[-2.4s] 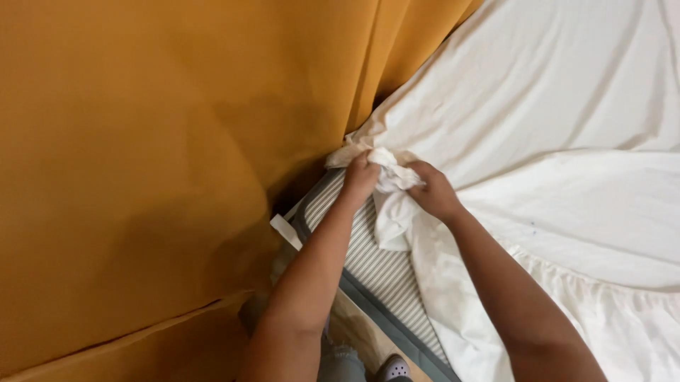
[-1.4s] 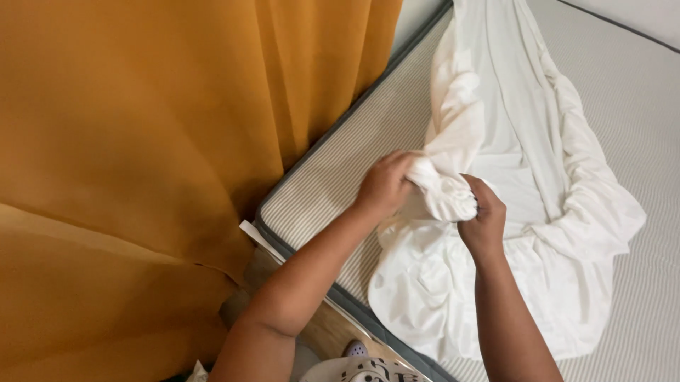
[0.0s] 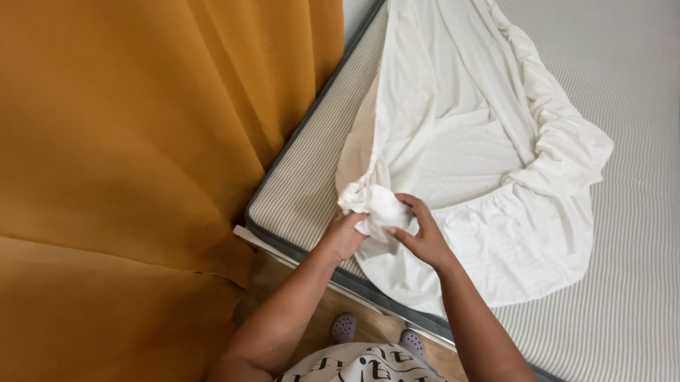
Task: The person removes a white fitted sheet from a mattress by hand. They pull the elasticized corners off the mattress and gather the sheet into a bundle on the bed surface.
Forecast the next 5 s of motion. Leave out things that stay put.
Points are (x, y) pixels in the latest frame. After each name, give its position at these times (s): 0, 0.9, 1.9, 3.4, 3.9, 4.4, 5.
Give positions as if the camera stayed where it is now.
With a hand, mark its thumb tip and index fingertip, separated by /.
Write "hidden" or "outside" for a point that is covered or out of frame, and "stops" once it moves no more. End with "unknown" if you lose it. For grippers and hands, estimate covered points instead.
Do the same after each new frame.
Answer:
white fitted sheet: (473, 159) (517, 170) (499, 195) (536, 223) (531, 238) (597, 233) (628, 233)
left hand: (365, 210)/(372, 195) (440, 231)/(454, 239) (428, 284)/(427, 300) (542, 328)/(540, 296) (607, 368)/(609, 354) (588, 320)/(566, 309) (677, 316)/(661, 296)
right hand: (389, 229)/(397, 197) (464, 282)/(455, 261) (468, 302)/(466, 301) (601, 358)/(594, 332) (571, 302)/(545, 294) outside outside

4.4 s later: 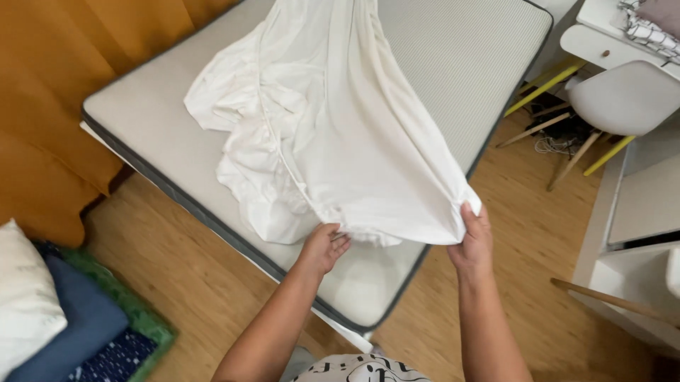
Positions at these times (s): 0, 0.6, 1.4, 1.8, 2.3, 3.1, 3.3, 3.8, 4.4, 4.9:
white fitted sheet: (329, 133) (339, 128) (333, 155) (358, 144) (397, 142) (362, 113) (366, 98) (371, 96) (377, 93) (404, 89)
left hand: (337, 226)/(338, 223) (404, 226)/(405, 212) (415, 290)/(422, 293) (447, 257)/(448, 244) (450, 229)/(438, 224) (352, 142)/(357, 134) (423, 126)/(415, 117) (458, 177)/(445, 142) (400, 156)/(391, 145) (336, 115)/(334, 111)
right hand: (465, 205)/(462, 191) (407, 264)/(405, 256) (420, 199)/(409, 200) (500, 190)/(482, 185) (547, 180)/(516, 175) (471, 169)/(471, 164) (442, 169)/(442, 154) (425, 138)/(405, 132) (493, 81)/(464, 81) (524, 61)/(484, 65)

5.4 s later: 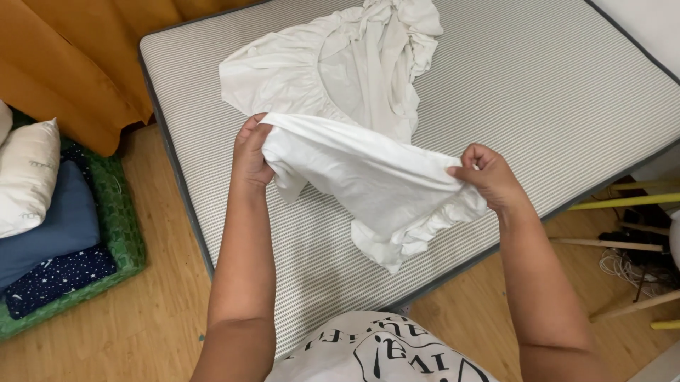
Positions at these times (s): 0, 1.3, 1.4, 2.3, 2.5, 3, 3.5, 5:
white fitted sheet: (356, 133) (346, 137) (346, 138) (360, 137) (363, 136) (363, 123) (361, 121) (363, 115)
left hand: (271, 125)/(273, 116) (396, 237)/(402, 217) (400, 239)/(404, 222) (354, 199)/(356, 193) (395, 204)/(378, 199) (359, 143)/(401, 143) (376, 175)/(392, 176) (379, 191)/(372, 201)
right hand: (451, 172)/(468, 172) (437, 221)/(430, 219) (438, 221)/(428, 217) (431, 188)/(423, 181) (446, 191)/(435, 186) (422, 240)/(409, 235) (391, 199)/(391, 185) (434, 208)/(424, 205)

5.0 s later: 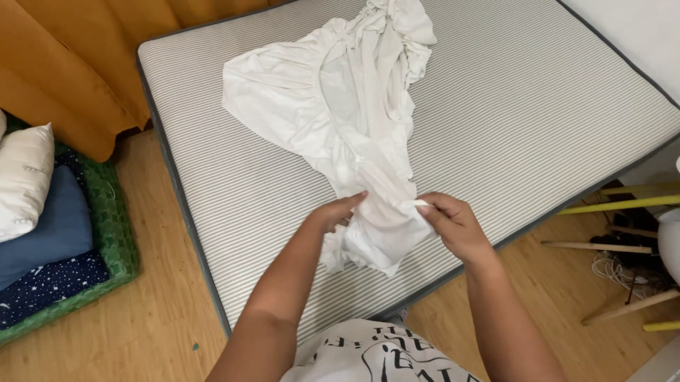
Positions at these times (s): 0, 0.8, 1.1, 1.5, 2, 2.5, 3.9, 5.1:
white fitted sheet: (351, 122) (346, 124) (344, 138) (349, 132) (351, 142) (353, 145) (358, 162) (357, 170)
left hand: (369, 195)/(362, 206) (365, 200)/(366, 181) (327, 198)/(308, 192) (347, 189)/(351, 175) (358, 246)/(381, 229) (332, 191)/(328, 190) (323, 160)/(333, 146) (299, 158)/(294, 117)
right hand: (420, 209)/(412, 206) (360, 218)/(357, 189) (342, 248)/(334, 240) (376, 261)/(369, 251) (354, 173)/(351, 166) (344, 249)/(339, 241) (371, 216)/(362, 203) (436, 170)/(434, 155)

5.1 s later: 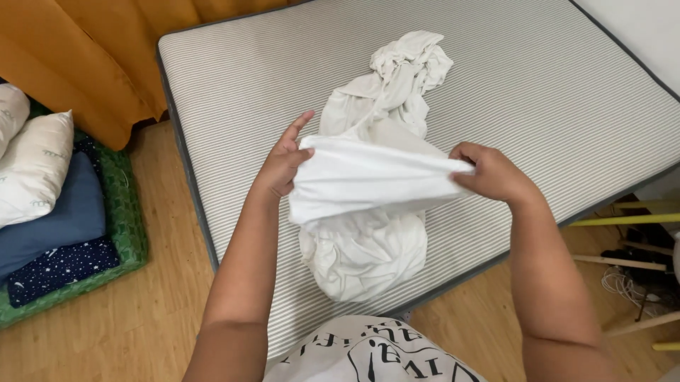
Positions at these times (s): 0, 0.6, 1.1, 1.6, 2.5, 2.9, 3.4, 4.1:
white fitted sheet: (372, 170) (374, 164) (381, 174) (385, 168) (390, 158) (391, 163) (383, 166) (397, 157)
left hand: (314, 153)/(312, 111) (297, 163)/(311, 154) (321, 236)/(305, 210) (343, 249)/(342, 241) (351, 128)/(379, 94) (339, 178)/(335, 110) (343, 163)/(349, 162) (398, 190)/(403, 190)
right hand: (452, 176)/(452, 160) (447, 174)/(440, 165) (434, 193)/(430, 189) (439, 178)/(435, 178) (398, 192)/(397, 162) (477, 147)/(475, 150) (433, 167)/(431, 148) (466, 122)/(464, 118)

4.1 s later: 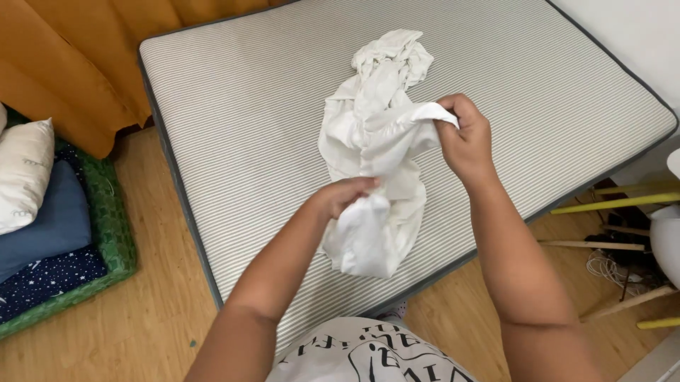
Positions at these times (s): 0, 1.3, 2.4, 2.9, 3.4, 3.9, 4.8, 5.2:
white fitted sheet: (377, 154) (365, 154) (373, 165) (376, 175) (380, 153) (393, 168) (435, 162) (447, 152)
left hand: (380, 187)/(386, 187) (314, 93)/(315, 74) (313, 162)/(315, 146) (321, 176)/(318, 167) (397, 186)/(399, 177) (389, 201)/(383, 168) (308, 157)/(298, 147) (442, 131)/(470, 109)
right hand: (439, 116)/(436, 112) (412, 189)/(407, 181) (467, 164)/(474, 167) (464, 190)/(471, 193) (421, 208)/(427, 178) (420, 175)/(419, 167) (595, 144)/(586, 131) (602, 154)/(588, 149)

